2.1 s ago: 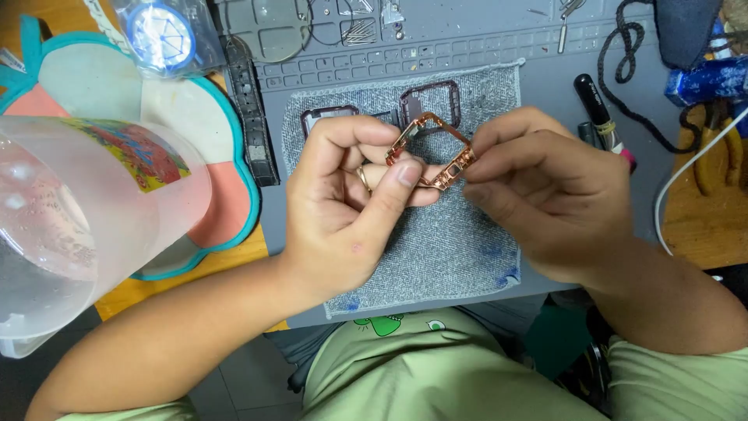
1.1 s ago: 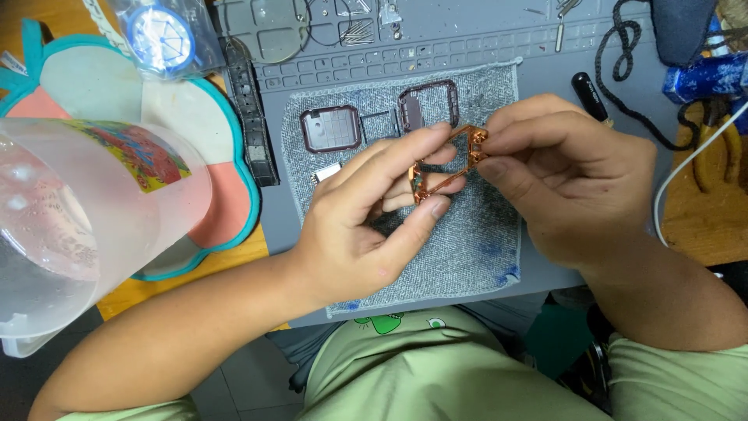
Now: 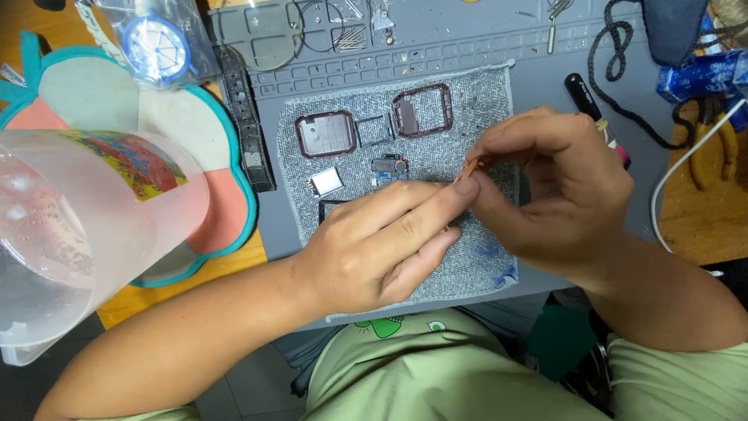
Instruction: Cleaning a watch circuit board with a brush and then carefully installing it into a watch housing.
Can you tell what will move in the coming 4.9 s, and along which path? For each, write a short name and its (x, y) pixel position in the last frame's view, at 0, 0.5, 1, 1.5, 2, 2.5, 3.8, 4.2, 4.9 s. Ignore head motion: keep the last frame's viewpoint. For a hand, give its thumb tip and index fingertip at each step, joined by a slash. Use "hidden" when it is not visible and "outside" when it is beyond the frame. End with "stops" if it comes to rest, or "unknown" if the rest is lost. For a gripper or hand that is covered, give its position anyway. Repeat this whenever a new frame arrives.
copper watch housing frame: (466, 174) (461, 185) (464, 192) (467, 192) (484, 249) (473, 243) (452, 198) (451, 193) (437, 177)
left hand: (449, 232)/(464, 186) (451, 233)/(468, 196) (463, 238)/(475, 212) (456, 231)/(479, 217) (445, 271)/(491, 294) (447, 253)/(483, 277) (466, 249)/(458, 209) (463, 247)/(452, 200) (445, 240)/(427, 138)
right hand: (466, 175)/(496, 144) (475, 174)/(525, 139) (471, 169)/(526, 155) (479, 169)/(538, 146) (511, 234)/(555, 233) (491, 221)/(508, 217) (459, 163)/(478, 170) (467, 168)/(478, 177) (484, 161)/(474, 154)

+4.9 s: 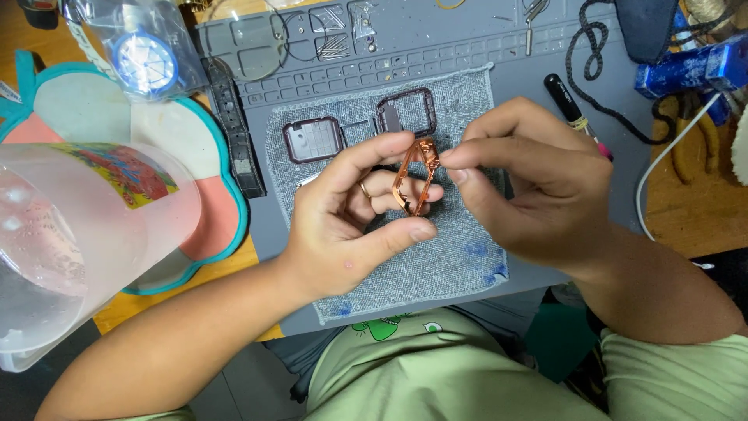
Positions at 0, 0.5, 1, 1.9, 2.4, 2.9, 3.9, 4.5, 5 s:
copper watch housing frame: (416, 177) (423, 177) (429, 191) (428, 208) (451, 218) (472, 277) (435, 224) (432, 197) (432, 197)
left hand: (425, 237)/(405, 140) (428, 237)/(411, 141) (443, 245)/(427, 157) (435, 240)/(441, 173) (423, 252)/(445, 233) (442, 300)/(457, 287) (333, 201)/(345, 149) (431, 255)/(391, 267) (383, 197)/(372, 165)
right hand: (460, 160)/(450, 153) (444, 171)/(465, 141) (446, 164)/(469, 148) (455, 179)/(455, 151) (465, 188)/(469, 179) (477, 252)/(493, 231) (454, 208)/(461, 214) (437, 180)/(438, 149) (609, 169)/(611, 144)

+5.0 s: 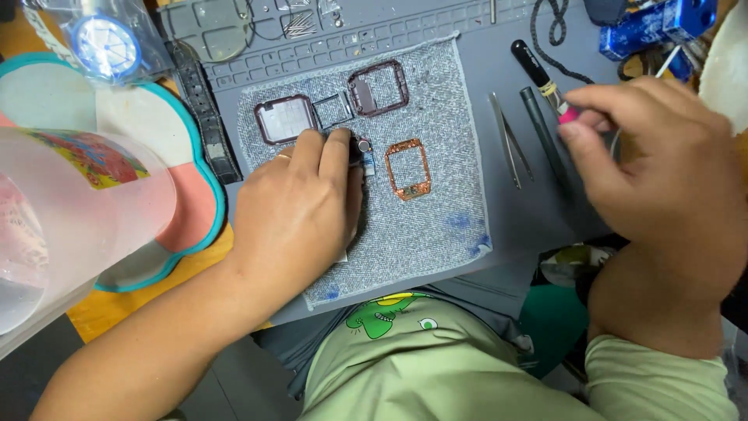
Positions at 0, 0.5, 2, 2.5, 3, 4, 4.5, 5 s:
blue watch circuit board: (363, 157) (369, 174) (381, 96) (367, 78) (362, 72) (384, 102) (396, 107) (383, 91)
pink-bristled brush with black handle: (546, 85) (543, 92) (497, 61) (476, 99) (469, 109) (560, 53) (520, 77) (486, 128)
left hand: (353, 166)/(339, 135) (363, 194)/(349, 180) (366, 105)/(380, 62) (368, 106)/(347, 32) (359, 92)/(356, 49) (357, 122)/(388, 73) (372, 125)/(395, 77) (361, 108)/(375, 48)
right hand: (573, 120)/(572, 96) (564, 112)/(562, 76) (458, 66)/(464, 45) (435, 106)/(447, 79) (426, 119)/(433, 92) (513, 53)/(528, 24) (474, 82)/(489, 49) (451, 132)/(449, 102)

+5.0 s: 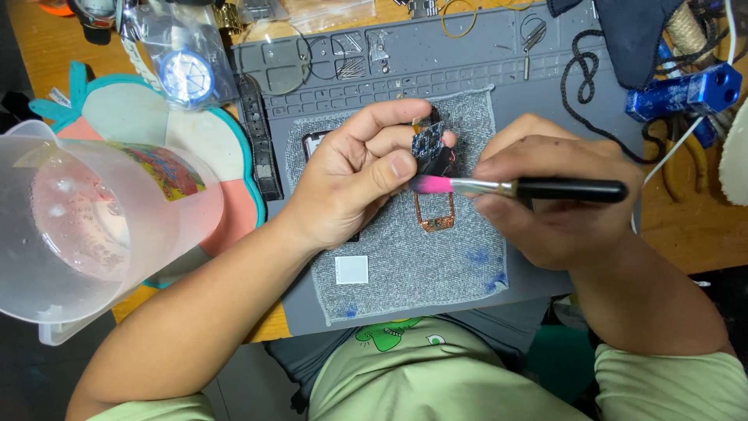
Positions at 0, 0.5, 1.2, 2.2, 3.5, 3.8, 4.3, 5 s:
blue watch circuit board: (429, 145) (427, 136) (427, 144) (434, 157) (439, 172) (440, 165) (430, 146) (429, 150)
pink-bristled brush with black handle: (518, 187) (550, 166) (529, 178) (560, 161) (498, 175) (556, 169) (558, 186) (516, 196)
left hand: (409, 160)/(425, 106) (409, 156)/(420, 100) (404, 153)/(415, 81) (419, 192)/(380, 83) (447, 176)/(415, 149) (449, 181)/(414, 145) (420, 172)/(374, 71) (402, 151)/(416, 76)
right hand: (488, 191)/(489, 165) (509, 167)/(514, 145) (501, 175)/(500, 154) (517, 169)/(524, 145) (457, 185)/(474, 153) (503, 171)/(519, 144) (508, 189)/(525, 151) (483, 201)/(498, 164)

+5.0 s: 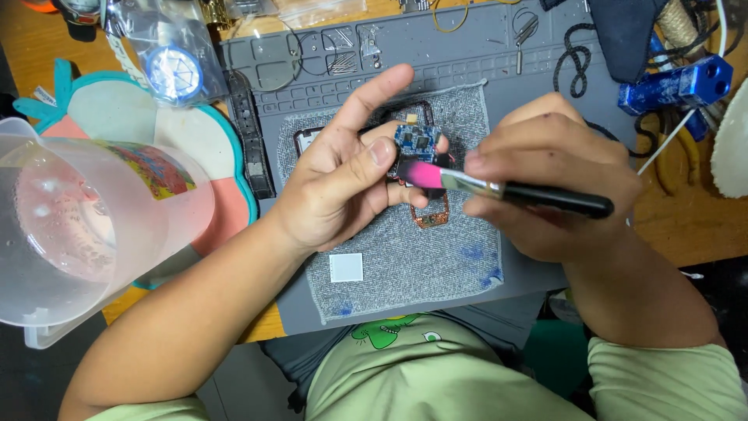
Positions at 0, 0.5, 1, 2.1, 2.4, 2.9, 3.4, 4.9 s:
blue watch circuit board: (416, 146) (421, 163) (427, 177) (425, 161) (423, 160) (426, 161) (429, 171) (442, 154)
pink-bristled brush with black handle: (503, 191) (573, 152) (598, 145) (504, 200) (500, 209) (524, 189) (534, 196) (551, 191)
left hand: (388, 147)/(402, 72) (392, 160)/(417, 85) (396, 182)/(427, 90) (398, 170)/(425, 94) (399, 171)/(421, 92) (403, 175)/(423, 95) (403, 180)/(426, 102) (428, 192)/(414, 91)
right hand: (470, 197)/(485, 159) (526, 167)/(534, 133) (569, 159)/(569, 124) (478, 214)/(480, 171) (482, 226)/(479, 185) (493, 209)/(491, 165) (493, 222)/(489, 178) (516, 201)/(520, 155)

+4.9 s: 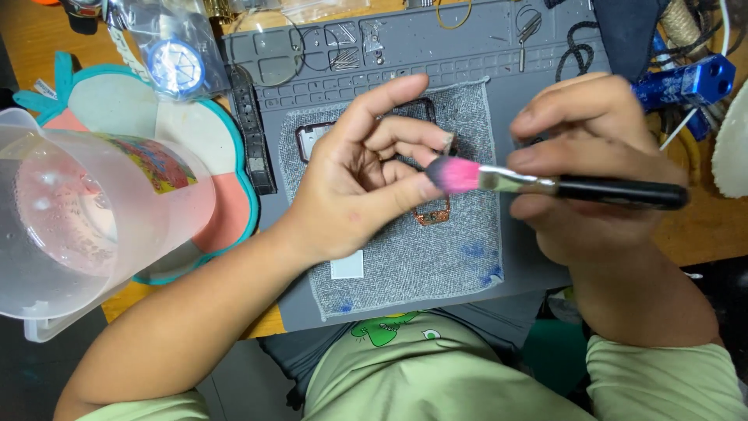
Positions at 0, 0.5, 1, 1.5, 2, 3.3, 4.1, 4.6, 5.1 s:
blue watch circuit board: (445, 150) (446, 177) (419, 130) (416, 120) (401, 112) (442, 166) (442, 170) (457, 190) (471, 187)
pink-bristled brush with black handle: (555, 186) (504, 186) (540, 175) (578, 141) (566, 122) (530, 194) (518, 212) (517, 230) (508, 228)
left hand: (431, 188)/(418, 86) (453, 186)/(437, 143) (397, 144)/(380, 48) (392, 135)/(380, 46) (379, 125)/(373, 39) (423, 174)/(433, 93) (422, 179)/(430, 91) (430, 198)/(439, 104) (411, 208)/(392, 145)
right hand: (520, 196)/(525, 151) (457, 192)/(463, 153) (503, 184)/(507, 143) (532, 146)/(537, 114) (528, 117)/(528, 106) (464, 164)/(456, 142) (437, 208)/(452, 157) (441, 227)/(456, 169) (440, 213)/(473, 175)

